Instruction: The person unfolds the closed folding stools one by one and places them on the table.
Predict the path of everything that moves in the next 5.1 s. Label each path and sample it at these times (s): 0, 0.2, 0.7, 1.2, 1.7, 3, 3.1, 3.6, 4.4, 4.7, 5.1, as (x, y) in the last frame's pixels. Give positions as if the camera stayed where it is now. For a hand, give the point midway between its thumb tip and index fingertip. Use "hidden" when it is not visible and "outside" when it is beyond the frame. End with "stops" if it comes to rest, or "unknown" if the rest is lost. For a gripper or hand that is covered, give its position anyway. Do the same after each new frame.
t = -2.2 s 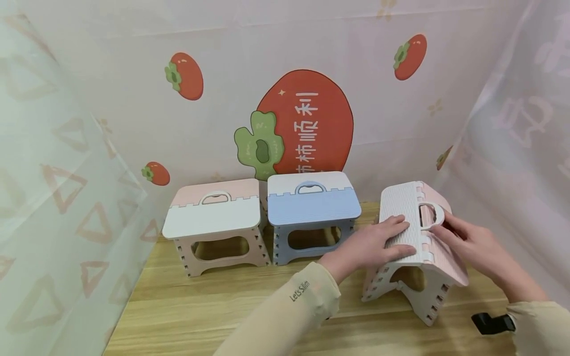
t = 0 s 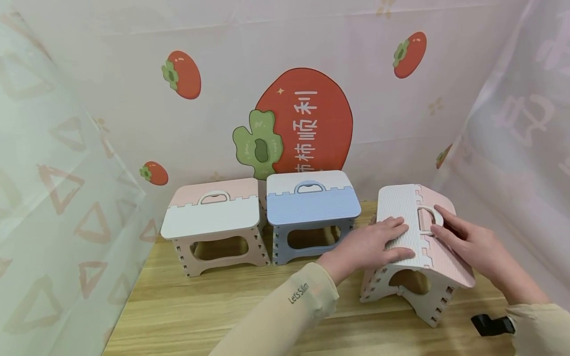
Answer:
pink and white folding stool: (417, 250) (417, 250) (417, 252) (416, 253) (417, 254) (417, 258) (417, 258) (417, 259) (417, 260) (420, 260) (425, 259)
right hand: (432, 217) (432, 218) (432, 222) (427, 226) (426, 228) (426, 230) (426, 230) (419, 245) (403, 275) (413, 280) (427, 282)

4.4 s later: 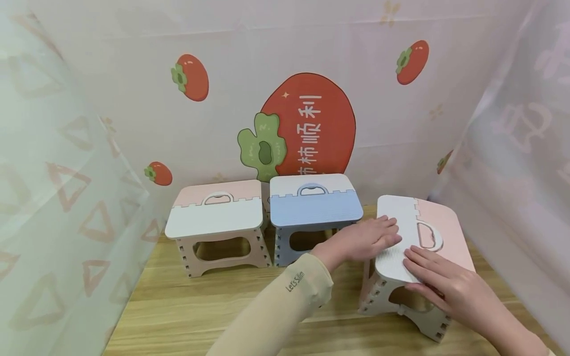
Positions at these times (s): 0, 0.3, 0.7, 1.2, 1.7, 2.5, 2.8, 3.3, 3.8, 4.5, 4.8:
pink and white folding stool: (419, 262) (422, 263) (426, 261) (427, 257) (429, 256) (430, 257) (430, 257) (427, 253) (425, 243) (419, 229) (415, 225)
left hand: (398, 234) (400, 243) (400, 250) (401, 256) (406, 261) (403, 252) (397, 238) (397, 240) (400, 243) stops
right hand: (405, 276) (415, 282) (429, 284) (437, 283) (429, 281) (429, 282) (427, 282) (439, 274) (447, 258) (449, 234) (446, 228)

